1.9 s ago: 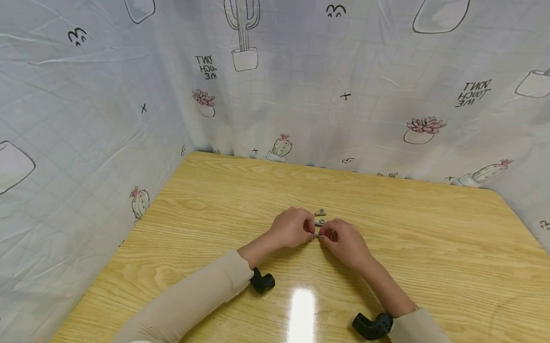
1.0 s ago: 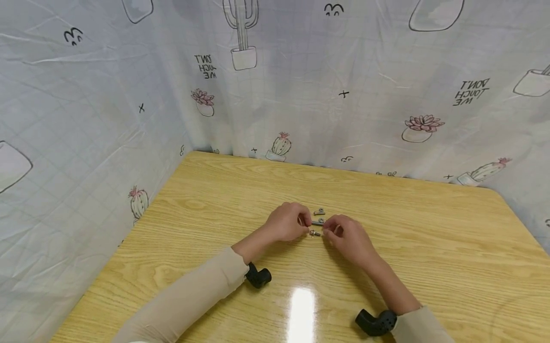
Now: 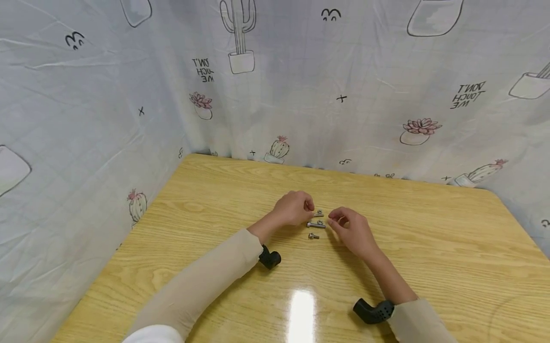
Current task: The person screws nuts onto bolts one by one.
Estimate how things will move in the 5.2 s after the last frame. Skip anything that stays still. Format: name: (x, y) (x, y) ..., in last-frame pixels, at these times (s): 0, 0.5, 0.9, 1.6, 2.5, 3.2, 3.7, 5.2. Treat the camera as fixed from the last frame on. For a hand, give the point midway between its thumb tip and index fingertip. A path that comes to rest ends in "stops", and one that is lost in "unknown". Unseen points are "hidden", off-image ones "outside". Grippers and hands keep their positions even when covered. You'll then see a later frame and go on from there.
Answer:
medium silver bolt: (318, 215) (318, 215) (318, 215) (311, 212) (309, 212) (308, 208) (311, 211) (316, 213)
right hand: (327, 222) (327, 219) (328, 219) (324, 217) (316, 214) (317, 213) (318, 211) (321, 215)

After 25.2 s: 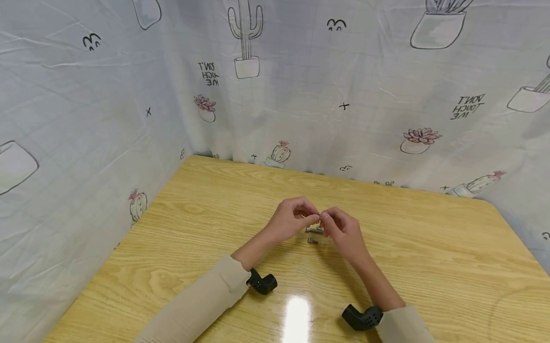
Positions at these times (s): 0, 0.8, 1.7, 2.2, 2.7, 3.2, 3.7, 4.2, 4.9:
medium silver bolt: (321, 216) (320, 215) (322, 218) (322, 222) (321, 219) (320, 223) (316, 241) (313, 253) (311, 253)
small silver nut: (321, 216) (319, 215) (319, 217) (322, 222) (317, 219) (317, 223) (313, 241) (310, 252) (307, 252)
left hand: (317, 218) (317, 217) (315, 218) (319, 224) (313, 220) (314, 223) (311, 243) (305, 254) (305, 240)
right hand: (319, 219) (318, 217) (317, 219) (320, 224) (320, 223) (321, 226) (318, 243) (316, 257) (321, 241)

